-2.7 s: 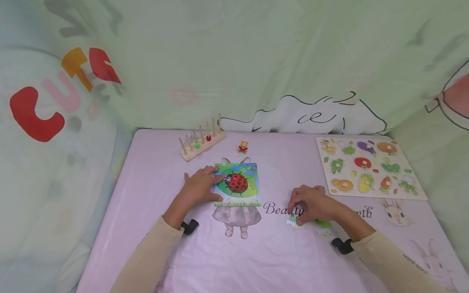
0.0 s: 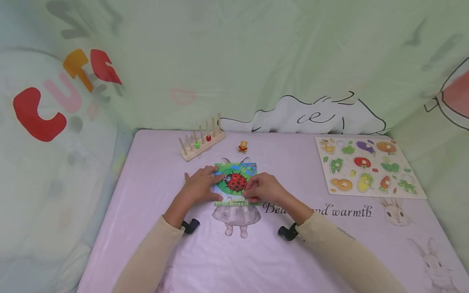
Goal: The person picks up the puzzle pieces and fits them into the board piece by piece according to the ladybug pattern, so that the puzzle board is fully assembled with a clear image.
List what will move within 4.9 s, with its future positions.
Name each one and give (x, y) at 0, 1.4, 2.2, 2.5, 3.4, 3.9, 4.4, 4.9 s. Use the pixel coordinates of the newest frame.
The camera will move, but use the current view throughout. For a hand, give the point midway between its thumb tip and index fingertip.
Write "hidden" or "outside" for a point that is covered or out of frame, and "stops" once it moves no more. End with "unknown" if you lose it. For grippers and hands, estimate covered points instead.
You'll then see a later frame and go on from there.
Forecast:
right hand: (256, 194) (252, 188) (251, 183) (252, 184) (278, 188) (304, 199) (321, 213) (324, 214)

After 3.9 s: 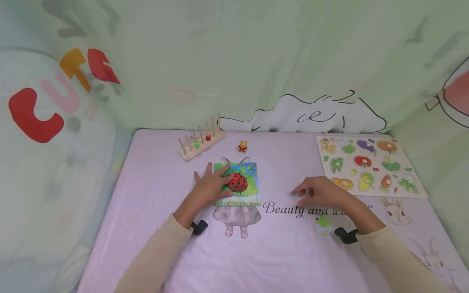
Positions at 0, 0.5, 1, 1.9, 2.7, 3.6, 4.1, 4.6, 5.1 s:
green and white corner jigsaw piece: (323, 225) (323, 225) (321, 224) (314, 212) (301, 199) (261, 191) (254, 193) stops
right hand: (305, 199) (321, 213) (325, 214) (323, 209) (312, 197) (273, 184) (266, 190) stops

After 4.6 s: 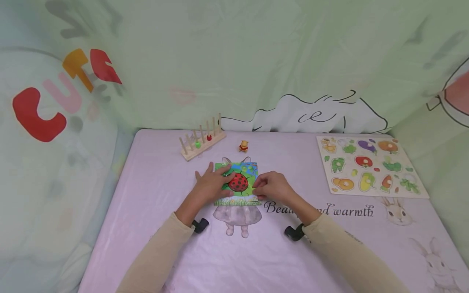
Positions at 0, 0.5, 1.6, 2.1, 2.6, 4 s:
right hand: (264, 191) (265, 192) (263, 190) (263, 189) (262, 189) (261, 182)

